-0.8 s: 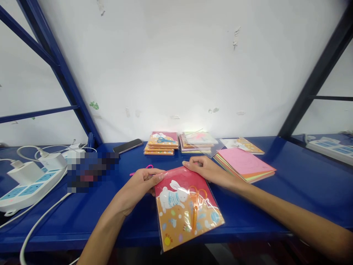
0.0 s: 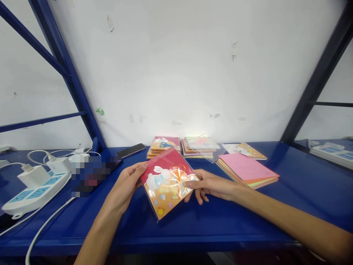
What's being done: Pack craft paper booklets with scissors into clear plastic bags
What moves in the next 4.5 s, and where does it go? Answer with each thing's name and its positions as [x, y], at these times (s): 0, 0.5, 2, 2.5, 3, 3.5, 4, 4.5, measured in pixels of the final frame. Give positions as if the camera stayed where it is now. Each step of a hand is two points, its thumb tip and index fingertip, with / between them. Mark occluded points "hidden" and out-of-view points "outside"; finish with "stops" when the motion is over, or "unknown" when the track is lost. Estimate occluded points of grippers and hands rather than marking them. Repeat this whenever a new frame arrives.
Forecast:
bagged red paper kit with orange scissors: [169, 181] [167, 158] [170, 142] stops
pink-topped craft paper stack: [247, 169] [247, 169] [240, 170] [221, 213] [224, 194] [222, 189] [219, 186] [213, 182]
orange bunny cover card: [245, 151] [245, 151] [245, 151] [245, 151] [245, 151] [245, 151] [245, 151] [238, 150]
left hand: [152, 163]/[154, 163] [142, 157]/[142, 156] [178, 183]/[185, 182] unknown
right hand: [185, 184]/[181, 185] [178, 163]/[177, 164] [253, 167]/[259, 173] [236, 202]/[240, 203] [237, 185]/[222, 175] [223, 185]/[224, 181] [257, 139]/[246, 135] [239, 153]/[238, 145]

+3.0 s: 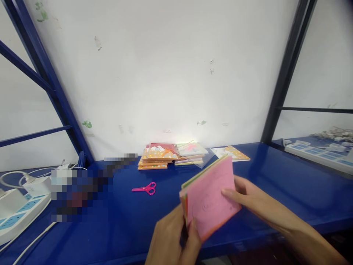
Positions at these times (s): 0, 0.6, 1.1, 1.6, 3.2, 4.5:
pink-topped craft paper stack: [211, 199] [208, 194] [207, 191] [201, 188] [199, 191] [154, 176]
orange bunny cover card: [232, 153] [232, 153] [232, 153] [224, 154] [214, 199] [170, 176]
left hand: [197, 222]/[202, 219] [194, 192]/[184, 179] [195, 192]/[189, 182] [193, 192]/[189, 180] unknown
right hand: [220, 189]/[209, 180] [208, 190]/[210, 185] [237, 144]/[229, 139] [226, 157]/[225, 149] [210, 193]/[206, 182] [209, 150]/[215, 161]

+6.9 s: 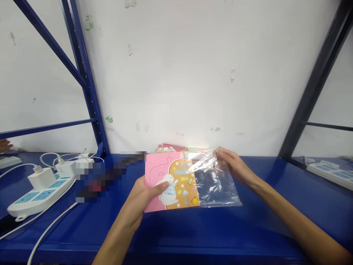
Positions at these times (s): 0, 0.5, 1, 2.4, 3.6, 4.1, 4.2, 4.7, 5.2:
pink-topped craft paper stack: [170, 181] [189, 189] [196, 159] [156, 180] [178, 188] stops
orange bunny cover card: [181, 185] [188, 183] [193, 173] [156, 192] [177, 200] stops
clear plastic bag: [210, 179] [197, 180] [194, 177] [156, 180] [177, 188] stops
pink scissors: [160, 186] [160, 186] [160, 186] hidden [190, 155] [189, 157] [190, 156] [182, 168] [180, 171]
left hand: [171, 180]/[170, 173] [167, 186]/[174, 183] [179, 178]/[161, 154] [144, 162]/[144, 163] [169, 172]/[169, 167] stops
right hand: [216, 151]/[215, 159] [206, 174]/[201, 162] [204, 175]/[198, 169] [174, 163]/[170, 157] [191, 160]/[179, 153] [192, 158]/[181, 152] [193, 154]/[181, 149] [182, 169]/[173, 163] [178, 173]/[169, 168]

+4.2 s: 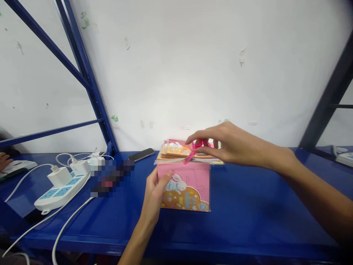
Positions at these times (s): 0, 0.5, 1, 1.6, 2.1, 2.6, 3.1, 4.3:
pink-topped craft paper stack: [184, 186] [184, 186] [185, 186] [185, 186] [185, 187] [188, 194] [190, 210] [192, 211]
orange bunny cover card: [184, 197] [183, 197] [184, 198] [184, 197] [184, 198] [187, 208] [189, 223] [191, 224]
clear plastic bag: [184, 185] [184, 185] [185, 185] [185, 185] [185, 185] [188, 193] [190, 208] [192, 211]
pink scissors: [194, 152] [185, 166] [184, 169] [185, 177] [184, 194] [188, 199] [189, 212] [189, 212]
left hand: [174, 170]/[174, 162] [173, 169]/[174, 162] [174, 169]/[175, 162] [173, 170]/[175, 169] [174, 170]/[175, 162] [178, 176]/[175, 167] [173, 185]/[166, 171] [183, 187]/[187, 190]
right hand: [198, 150]/[185, 144] [187, 166]/[177, 159] [183, 170]/[173, 165] [183, 166]/[184, 168] [186, 172]/[192, 176] [198, 173]/[200, 174] [201, 178]/[194, 176] [199, 184]/[196, 187]

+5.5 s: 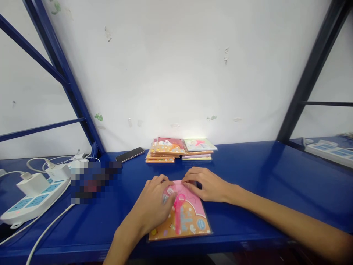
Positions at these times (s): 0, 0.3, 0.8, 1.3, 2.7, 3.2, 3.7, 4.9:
pink-topped craft paper stack: [180, 208] [180, 208] [179, 208] [179, 211] [167, 144] [162, 143] stops
orange bunny cover card: [179, 221] [178, 221] [178, 221] [178, 224] [164, 148] [160, 145] stops
clear plastic bag: [180, 208] [180, 208] [179, 208] [179, 211] [167, 144] [162, 143] stops
pink scissors: [178, 209] [177, 209] [178, 209] [178, 211] [167, 143] [162, 142] stops
left hand: [173, 190]/[174, 189] [166, 187]/[168, 190] [160, 180]/[161, 189] [159, 182]/[160, 187] [139, 167]/[142, 169] [139, 167]/[142, 170] [141, 169]/[144, 171] [155, 179]/[157, 179]
right hand: [188, 183]/[182, 184] [190, 182]/[187, 185] [193, 177]/[192, 181] [189, 180]/[190, 180] [182, 154]/[179, 149] [178, 152]/[173, 148] [177, 157]/[173, 145] [210, 143]/[215, 145]

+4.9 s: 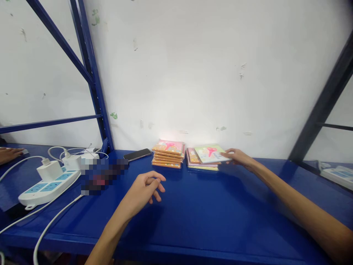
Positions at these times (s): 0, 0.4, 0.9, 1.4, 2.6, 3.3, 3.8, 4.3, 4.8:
green-topped craft paper stack: [211, 153] [207, 167] [198, 188] [196, 188] [171, 183] [184, 180] [189, 186] [150, 183] [145, 186]
white illustrated cover card: [215, 155] [212, 171] [203, 191] [202, 191] [178, 186] [192, 184] [196, 186] [195, 185] [188, 181]
pink scissors with red handles: [211, 152] [207, 161] [196, 182] [197, 181] [173, 184] [188, 184] [191, 185] [189, 186] [181, 202]
clear plastic bag: [211, 153] [207, 168] [198, 189] [195, 188] [212, 190] [224, 194] stops
left hand: [164, 180]/[165, 181] [181, 184]/[177, 166] [173, 188]/[175, 192] [163, 185]/[167, 181] [161, 177]/[156, 182] [172, 177]/[167, 182] [177, 184]/[173, 183] [145, 185]/[142, 181] [140, 186]/[136, 185]
right hand: [218, 152]/[223, 155] [218, 156]/[217, 155] [206, 168]/[204, 167] [207, 168]/[202, 166] [215, 175]/[208, 171] [195, 187]/[193, 189] [199, 177]/[198, 186] [203, 168]/[200, 179] [207, 163]/[205, 183]

